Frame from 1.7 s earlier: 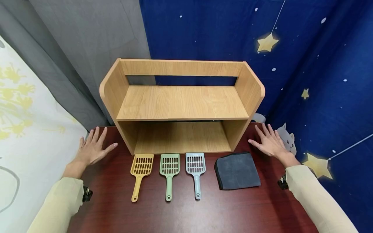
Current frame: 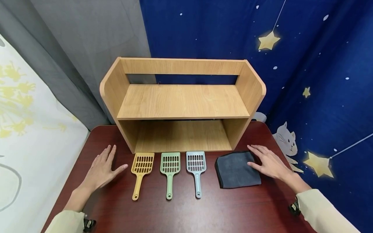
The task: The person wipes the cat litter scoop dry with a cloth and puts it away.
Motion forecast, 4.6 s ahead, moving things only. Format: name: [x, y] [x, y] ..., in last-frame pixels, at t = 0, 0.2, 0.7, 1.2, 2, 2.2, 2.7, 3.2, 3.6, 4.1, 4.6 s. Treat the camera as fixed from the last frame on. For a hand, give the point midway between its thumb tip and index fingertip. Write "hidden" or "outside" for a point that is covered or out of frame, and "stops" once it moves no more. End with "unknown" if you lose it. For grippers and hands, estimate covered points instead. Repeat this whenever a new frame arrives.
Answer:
yellow litter scoop: [142, 169] [142, 169] [142, 169] [142, 169] [142, 169] [142, 169] [143, 168] [143, 168] [140, 164] [154, 158] [172, 152]
dark gray cloth with pink lining: [238, 170] [238, 170] [238, 170] [237, 170] [238, 172] [239, 174] [241, 170] [240, 167] [236, 163] [230, 160] [226, 152]
left hand: [117, 156] [121, 160] [130, 169] [133, 172] [133, 174] [132, 176] [131, 178] [130, 175] [127, 171] [143, 163] [160, 155]
right hand: [245, 155] [240, 160] [226, 164] [218, 163] [217, 163] [219, 161] [227, 153] [233, 149] [233, 145] [232, 146] [229, 142]

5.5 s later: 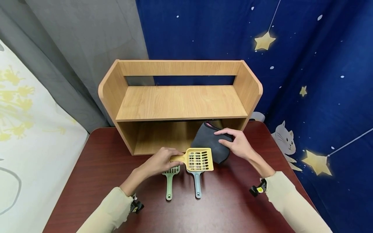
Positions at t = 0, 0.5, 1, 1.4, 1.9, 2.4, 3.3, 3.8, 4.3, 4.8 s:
yellow litter scoop: [194, 159] [199, 160] [192, 158] [198, 161] [193, 159] [189, 153] [193, 145] [192, 151] [197, 147] [195, 152]
dark gray cloth with pink lining: [212, 142] [197, 141] [210, 143] [198, 142] [211, 145] [218, 146] [194, 166] [216, 146] [196, 165] [214, 152]
left hand: [181, 160] [186, 161] [180, 159] [186, 161] [180, 159] [176, 156] [181, 150] [178, 156] [185, 154] [181, 158]
right hand: [214, 138] [197, 140] [208, 139] [197, 140] [207, 141] [219, 134] [202, 145] [218, 135] [202, 146] [213, 142]

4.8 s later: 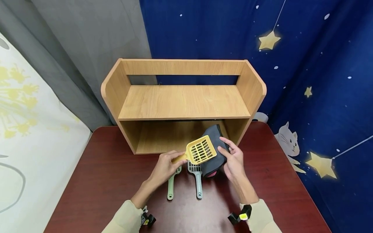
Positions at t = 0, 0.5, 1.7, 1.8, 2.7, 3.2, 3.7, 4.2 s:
yellow litter scoop: [196, 152] [190, 158] [192, 158] [193, 158] [191, 158] [194, 156] [191, 149] [191, 145]
dark gray cloth with pink lining: [216, 152] [222, 146] [211, 151] [214, 150] [210, 150] [213, 152] [220, 149] [215, 149]
right hand: [215, 142] [224, 139] [192, 151] [196, 150] [192, 151] [208, 144] [222, 139] [214, 145]

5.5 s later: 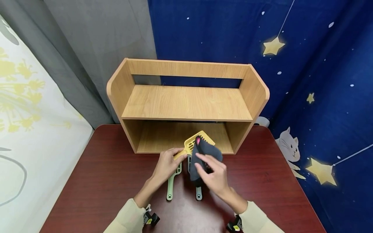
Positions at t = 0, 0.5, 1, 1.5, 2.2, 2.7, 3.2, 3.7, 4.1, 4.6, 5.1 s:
yellow litter scoop: [192, 146] [189, 147] [188, 146] [182, 124] [169, 99] [165, 99] [168, 97] [170, 96] stops
dark gray cloth with pink lining: [205, 156] [206, 159] [219, 154] [232, 157] [244, 163] [250, 163] [250, 163] [247, 165] [248, 165] stops
left hand: [182, 153] [179, 154] [174, 152] [167, 132] [157, 106] [155, 105] [161, 104] [166, 106] [165, 106] [158, 100] [150, 124]
right hand: [194, 159] [208, 150] [223, 144] [235, 146] [247, 152] [253, 152] [253, 153] [252, 154] [252, 154] [254, 153] [255, 154]

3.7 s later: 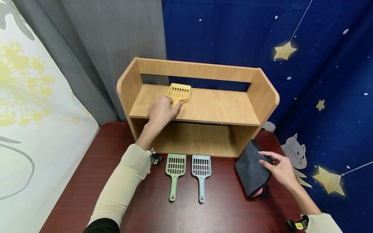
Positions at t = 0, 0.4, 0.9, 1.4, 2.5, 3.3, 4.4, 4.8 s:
green litter scoop: [175, 170] [175, 170] [175, 170] [175, 170] [175, 170] [176, 170] [174, 167] [172, 163]
dark gray cloth with pink lining: [252, 169] [253, 169] [256, 168] [256, 170] [253, 174] [251, 172] [249, 172] [244, 168]
left hand: [174, 107] [173, 107] [166, 100] [157, 123] [168, 170] [171, 171] [162, 172] [160, 167]
right hand: [258, 158] [258, 159] [260, 158] [261, 159] [257, 163] [254, 162] [252, 162] [247, 157]

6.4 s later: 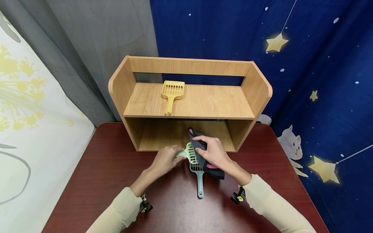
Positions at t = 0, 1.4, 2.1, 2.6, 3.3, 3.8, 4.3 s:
green litter scoop: [189, 153] [187, 152] [190, 153] [192, 158] [196, 159] [190, 157] [196, 158]
dark gray cloth with pink lining: [205, 155] [205, 152] [214, 151] [214, 144] [194, 140] [211, 145] [195, 140]
right hand: [191, 144] [188, 145] [209, 141] [211, 138] [195, 141] [207, 140] [195, 141]

